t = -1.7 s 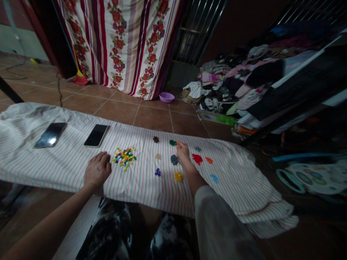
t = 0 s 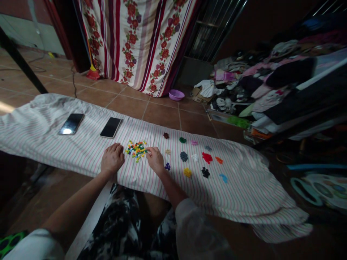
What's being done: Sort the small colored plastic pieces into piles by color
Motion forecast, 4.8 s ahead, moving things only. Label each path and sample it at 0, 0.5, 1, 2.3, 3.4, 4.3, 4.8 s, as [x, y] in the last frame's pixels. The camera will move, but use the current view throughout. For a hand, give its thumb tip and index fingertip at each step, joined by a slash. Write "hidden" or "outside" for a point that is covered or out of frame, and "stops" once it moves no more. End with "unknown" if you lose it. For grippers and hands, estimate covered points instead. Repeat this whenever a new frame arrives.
small dark green plastic piece: hidden [145, 150] [147, 150] hidden [186, 143] hidden hidden

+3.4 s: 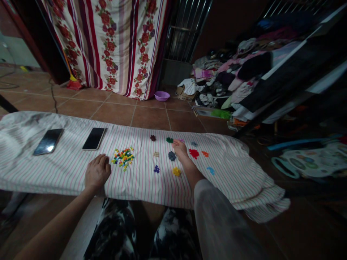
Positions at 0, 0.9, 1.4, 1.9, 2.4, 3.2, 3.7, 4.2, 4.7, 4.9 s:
small yellow plastic piece: hidden hidden [132, 149] [133, 147] [164, 157] [176, 165] hidden hidden hidden hidden
right hand: [172, 145]/[171, 140] [153, 148]/[147, 146] [133, 150]/[131, 150] [134, 150]/[132, 149] [166, 162]/[162, 159] [181, 170]/[175, 167] [173, 172]/[171, 168] [180, 178]/[178, 171] stops

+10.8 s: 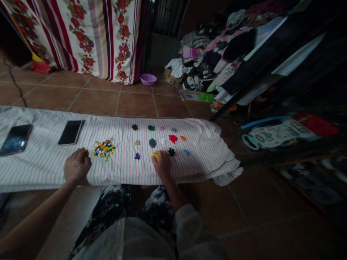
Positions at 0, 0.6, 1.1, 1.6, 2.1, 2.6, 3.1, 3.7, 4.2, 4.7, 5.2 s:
right hand: [155, 156]/[154, 154] [152, 154]/[153, 151] [153, 154]/[151, 153] [152, 156]/[150, 153] [152, 157]/[150, 155] [152, 156]/[150, 154] [150, 156]/[148, 154] [139, 158]/[136, 154] [139, 158]/[136, 153] [142, 157]/[138, 153] [112, 158]/[109, 155]

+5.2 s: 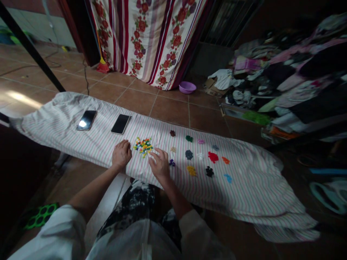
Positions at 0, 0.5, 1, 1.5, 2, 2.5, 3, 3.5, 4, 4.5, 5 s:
small purple plastic piece: hidden hidden hidden [168, 158] [173, 161] [174, 163] [173, 163] hidden hidden hidden hidden
right hand: [151, 158]/[148, 154] [136, 150]/[136, 149] [135, 152]/[135, 150] [170, 162]/[166, 157] [173, 167]/[172, 161] [173, 166]/[172, 164] [173, 166]/[172, 161] [174, 165]/[171, 160] [174, 165]/[170, 161] [173, 164]/[171, 161] [170, 163]/[170, 160]

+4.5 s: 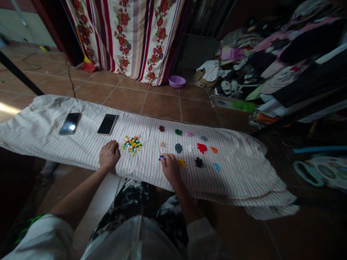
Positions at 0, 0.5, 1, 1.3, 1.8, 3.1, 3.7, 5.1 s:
small light blue plastic piece: hidden hidden hidden hidden hidden [131, 148] [136, 151] [217, 167]
right hand: [163, 159]/[161, 156] [160, 158]/[160, 155] [168, 159]/[164, 155] [168, 160]/[165, 156] [154, 158]/[152, 156] [132, 149]/[132, 150] [138, 153]/[135, 150] [219, 171]/[217, 169]

